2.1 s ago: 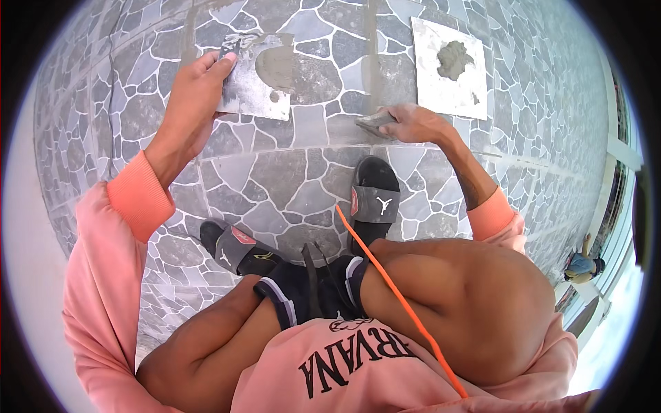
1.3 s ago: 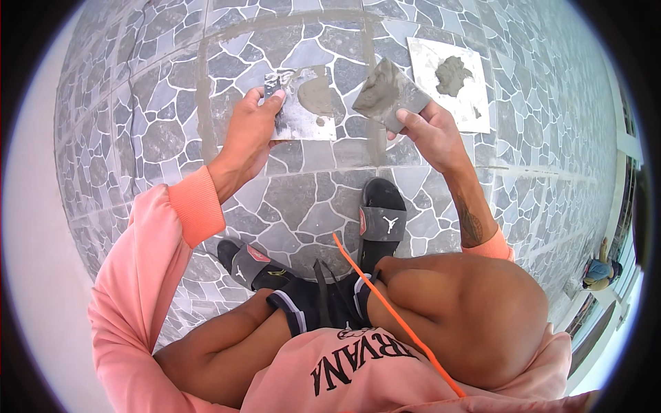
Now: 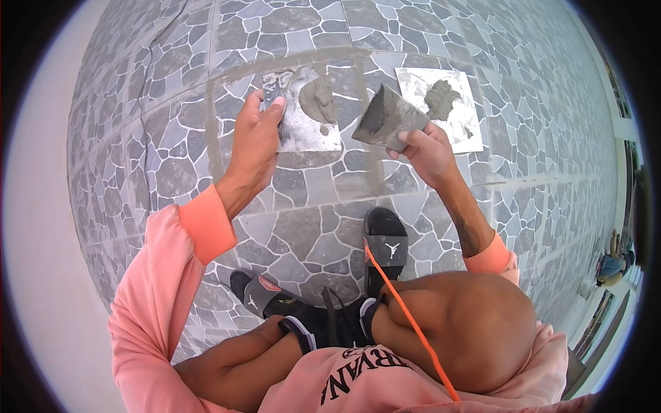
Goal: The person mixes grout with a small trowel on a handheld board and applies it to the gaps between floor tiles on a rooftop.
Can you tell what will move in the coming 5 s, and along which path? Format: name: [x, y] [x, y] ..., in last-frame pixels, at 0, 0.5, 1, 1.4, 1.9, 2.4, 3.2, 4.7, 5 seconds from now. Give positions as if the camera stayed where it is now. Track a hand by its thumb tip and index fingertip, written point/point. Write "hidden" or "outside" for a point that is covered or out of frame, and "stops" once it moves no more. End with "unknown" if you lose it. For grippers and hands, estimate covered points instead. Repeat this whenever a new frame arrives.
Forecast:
square metal scraper plate: [303, 108] [315, 113] [316, 98] [301, 84] [306, 111] [298, 104] [300, 113] [362, 80] [337, 86]
pink rubber grout float: [390, 120] [395, 121] [381, 130] [395, 119] [385, 116] [363, 147] [369, 114] [368, 110] [364, 101]
left hand: [284, 100]/[275, 90] [299, 101]/[295, 92] [288, 90]/[298, 88] [275, 74]/[271, 63] [285, 100]/[286, 90] [278, 88]/[277, 74] [282, 97]/[292, 91] [298, 115]/[346, 80] [278, 124]/[321, 87]
right hand: [404, 134]/[392, 124] [415, 134]/[396, 115] [377, 154]/[378, 116] [401, 142]/[389, 128] [397, 136]/[386, 126] [382, 149]/[373, 147] [387, 140]/[380, 123] [382, 102]/[362, 90] [385, 98]/[362, 87]

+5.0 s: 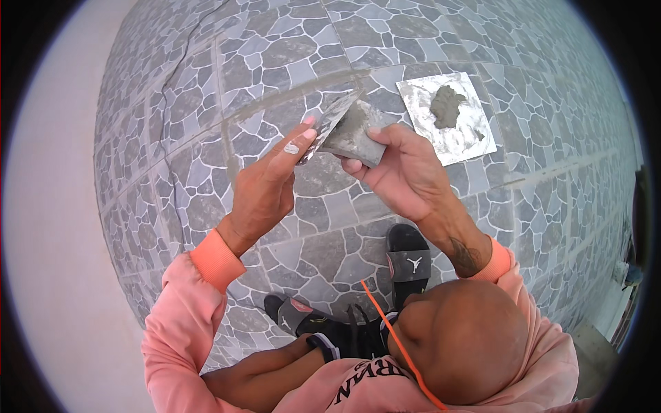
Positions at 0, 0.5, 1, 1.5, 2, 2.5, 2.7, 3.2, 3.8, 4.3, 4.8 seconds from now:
square metal scraper plate: [330, 122] [313, 147] [302, 153] [298, 144] [290, 143] [317, 123] [321, 124] [319, 172] [295, 154] [310, 157] [302, 166]
pink rubber grout float: [356, 133] [370, 105] [342, 115] [356, 140] [386, 112] [338, 141] [342, 136] [374, 80] [321, 150] [363, 154] [416, 105]
left hand: [285, 163]/[313, 129] [275, 175]/[296, 147] [279, 142]/[288, 133] [275, 136]/[271, 118] [270, 133]/[261, 107] [294, 160]/[304, 121] [284, 172]/[306, 129] [293, 204]/[305, 170] [274, 143]/[281, 130] [287, 148]/[285, 132] [282, 153]/[281, 136]
right hand: [375, 127]/[353, 118] [402, 109]/[378, 96] [356, 142]/[343, 105] [380, 154]/[352, 129] [397, 131]/[392, 120] [359, 141]/[340, 139] [362, 131]/[341, 128] [409, 84]/[384, 77] [352, 164]/[321, 139] [381, 170]/[362, 149] [422, 128]/[422, 112]

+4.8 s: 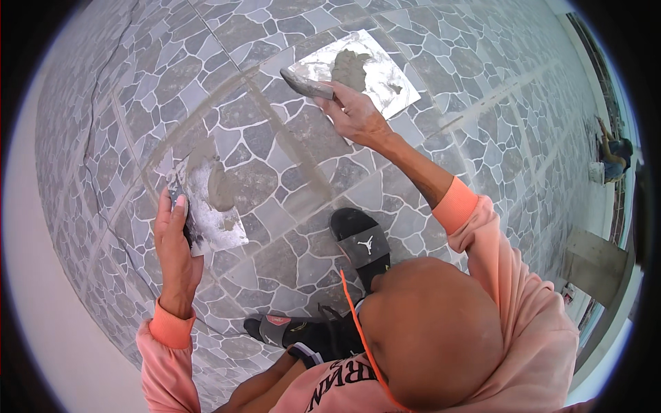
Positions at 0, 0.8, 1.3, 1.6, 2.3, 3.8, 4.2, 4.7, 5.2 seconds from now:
square metal scraper plate: [207, 200] [207, 200] [207, 191] [214, 183] [242, 158] [338, 20] [323, 32] [291, 49] [288, 58]
pink rubber grout float: [307, 85] [295, 29] [320, 49] [336, 62] [423, 147] [409, 49] [453, 106] [452, 114] [446, 118]
left hand: [180, 198]/[179, 178] [181, 195]/[182, 181] [181, 183]/[183, 175] [191, 173]/[192, 164] [219, 145]/[221, 136] outside/[339, 6] [321, 12]/[327, 17] [284, 31]/[294, 34] [281, 40]/[290, 43]
right hand: [321, 107]/[316, 89] [305, 29]/[310, 24] [326, 38]/[334, 36] [342, 64]/[351, 62] [433, 149]/[428, 156] [428, 60]/[420, 46] [456, 112]/[459, 110] [452, 127]/[453, 118] [446, 125]/[450, 125]

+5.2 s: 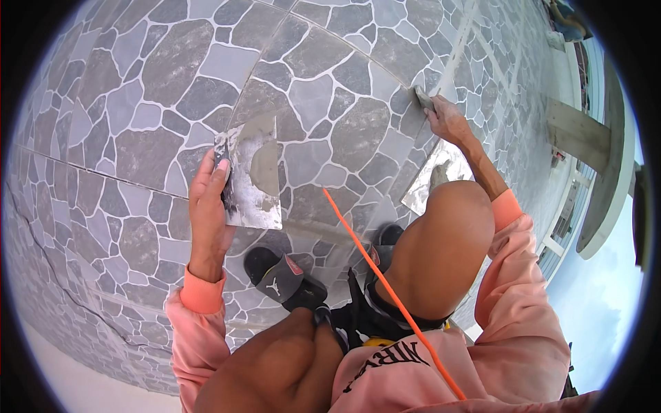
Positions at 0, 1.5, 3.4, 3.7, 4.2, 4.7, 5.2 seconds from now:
square metal scraper plate: [250, 174] [262, 149] [245, 117] [234, 137] [235, 152] stops
pink rubber grout float: [424, 100] [431, 100] [367, 67] [372, 39] [359, 42] [322, 36] [312, 13]
left hand: [223, 162]/[228, 142] [234, 139]/[241, 119] [220, 106]/[221, 91] [207, 127]/[202, 111] [204, 146]/[199, 128] stops
right hand: [428, 111]/[431, 105] [432, 95]/[439, 97] [387, 74]/[374, 63] [379, 48]/[385, 46] [363, 56]/[364, 51] [332, 39]/[336, 33] [316, 25]/[322, 19]

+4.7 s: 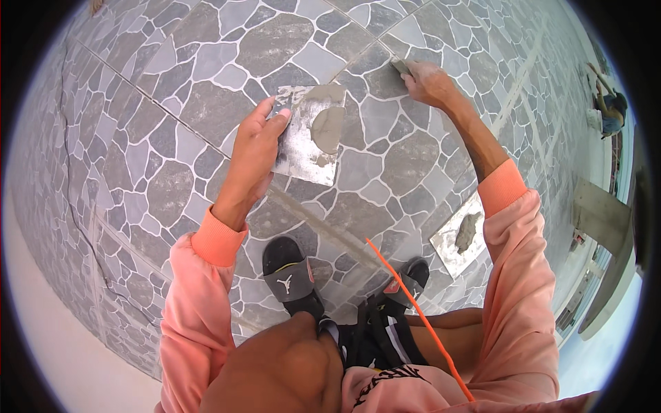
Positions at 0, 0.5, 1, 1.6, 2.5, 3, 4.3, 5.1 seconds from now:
square metal scraper plate: [309, 133] [308, 130] [308, 122] [304, 121] [308, 120] [310, 114] [307, 112] [299, 117]
pink rubber grout float: [401, 68] [398, 46] [374, 46] [372, 35] [382, 34] [376, 41] [382, 33] [383, 38]
left hand: [289, 112]/[287, 99] [287, 111]/[283, 100] [288, 104]/[284, 93] [283, 108]/[282, 96] [287, 105]/[291, 94] [296, 97]/[295, 88] [286, 97]/[285, 90] [277, 100]/[278, 91]
right hand: [409, 73]/[413, 69] [399, 57]/[404, 54] [382, 45]/[387, 40] [381, 32]/[382, 32] [403, 34]/[385, 30] [408, 55]/[387, 38] [381, 41]/[388, 37] [397, 40]/[399, 37]

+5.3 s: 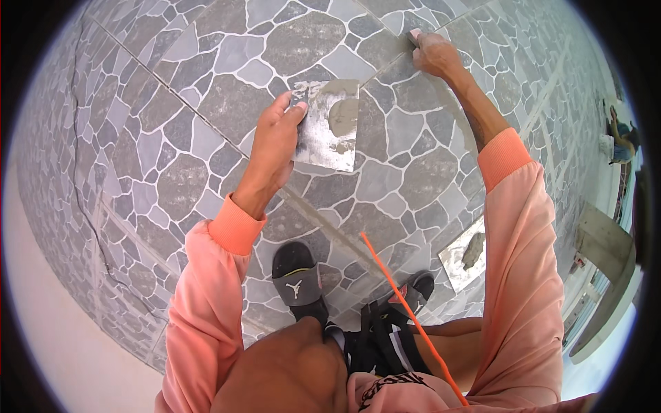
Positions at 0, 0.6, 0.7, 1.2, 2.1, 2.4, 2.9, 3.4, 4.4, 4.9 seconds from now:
square metal scraper plate: [326, 124] [307, 126] [315, 121] [351, 110] [341, 162] [350, 168] [322, 172] [323, 166] [357, 128] [373, 112]
pink rubber grout float: [414, 37] [378, 35] [383, 37] [436, 103] [505, 164] [489, 153] [464, 128] [398, 49] [410, 137] [472, 159]
left hand: [303, 107]/[302, 96] [294, 110]/[297, 100] [298, 104]/[298, 96] [343, 89]/[333, 80] [327, 147]/[325, 128] [337, 153]/[327, 131] [313, 155]/[314, 136] [301, 149]/[305, 131] [335, 117]/[348, 103] [345, 110]/[325, 72]
right hand: [420, 45]/[421, 40] [408, 35]/[383, 29] [408, 38]/[384, 34] [452, 110]/[437, 103] [511, 176]/[506, 165] [492, 163]/[491, 151] [462, 124]/[464, 127] [402, 46]/[396, 46] [437, 154]/[419, 133] [494, 168]/[472, 152]

